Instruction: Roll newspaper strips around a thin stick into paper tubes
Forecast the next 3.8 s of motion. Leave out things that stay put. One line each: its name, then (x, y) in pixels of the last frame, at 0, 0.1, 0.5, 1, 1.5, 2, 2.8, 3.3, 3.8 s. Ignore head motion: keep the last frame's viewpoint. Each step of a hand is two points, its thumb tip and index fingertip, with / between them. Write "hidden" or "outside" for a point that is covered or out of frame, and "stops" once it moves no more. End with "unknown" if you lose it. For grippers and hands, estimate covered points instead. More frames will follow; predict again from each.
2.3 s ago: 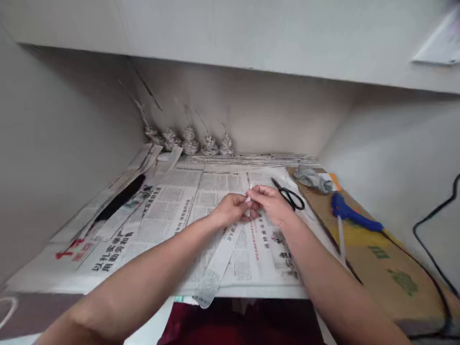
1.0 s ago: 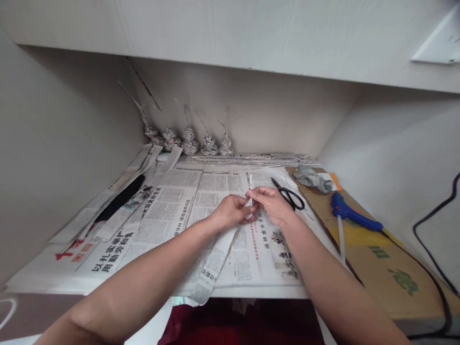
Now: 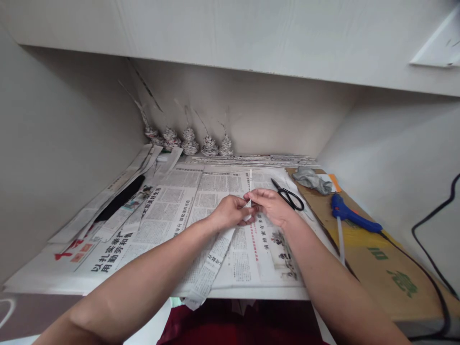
newspaper strip rolled into a thin tube: (229, 236) (229, 236) (229, 236) (228, 236) (252, 206) (252, 205) (257, 214) (256, 213) (253, 209)
left hand: (258, 209)/(253, 217) (258, 210)/(253, 217) (258, 211)/(254, 219) (260, 212)/(255, 218) (260, 211)/(257, 219) (260, 210)/(257, 219) (264, 222)/(261, 229) (264, 220)/(258, 227) (261, 214)/(258, 220)
right hand: (249, 194)/(248, 198) (249, 193)/(251, 198) (250, 191)/(255, 197) (250, 191)/(250, 197) (252, 191)/(257, 197) (252, 192)/(254, 197) (276, 172)/(274, 177) (270, 178)/(268, 183) (259, 188)/(260, 190)

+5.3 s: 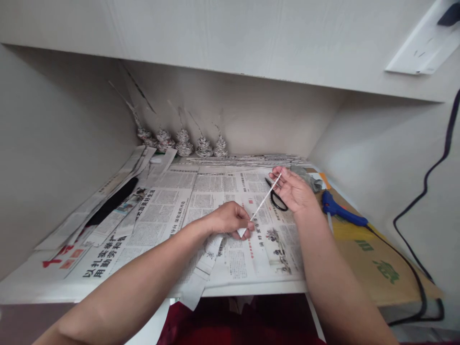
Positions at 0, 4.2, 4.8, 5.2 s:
newspaper strip rolled into a thin tube: (253, 217) (241, 201) (240, 196) (240, 196)
left hand: (258, 227)/(254, 233) (249, 200)/(248, 202) (247, 198)/(247, 204) (249, 201)/(246, 207)
right hand: (282, 169)/(278, 169) outside (238, 185)/(232, 188) (240, 182)/(240, 186)

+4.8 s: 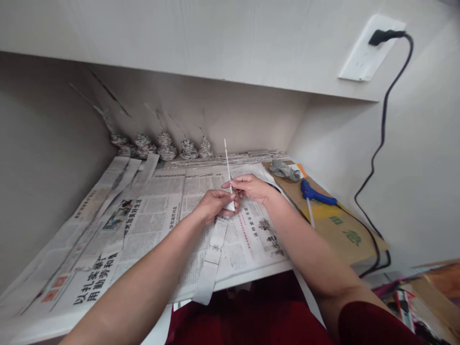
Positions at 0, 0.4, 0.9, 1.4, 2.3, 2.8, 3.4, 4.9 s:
newspaper strip rolled into a thin tube: (231, 194) (232, 193) (233, 193) (232, 192) (230, 190) (234, 191) (234, 189) (238, 180)
right hand: (229, 183)/(223, 187) (230, 181)/(230, 185) (229, 182)/(233, 187) unknown

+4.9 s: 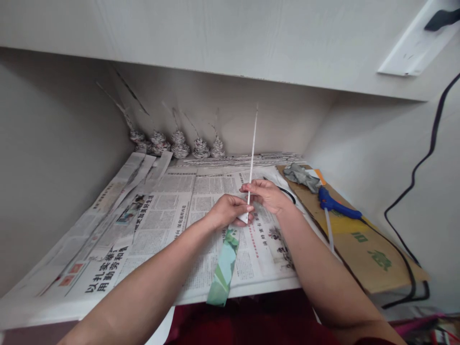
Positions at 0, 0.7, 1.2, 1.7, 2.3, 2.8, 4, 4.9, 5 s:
newspaper strip rolled into a thin tube: (250, 184) (251, 184) (253, 182) (255, 179) (255, 177) (255, 175) (258, 167) (257, 164) (258, 160)

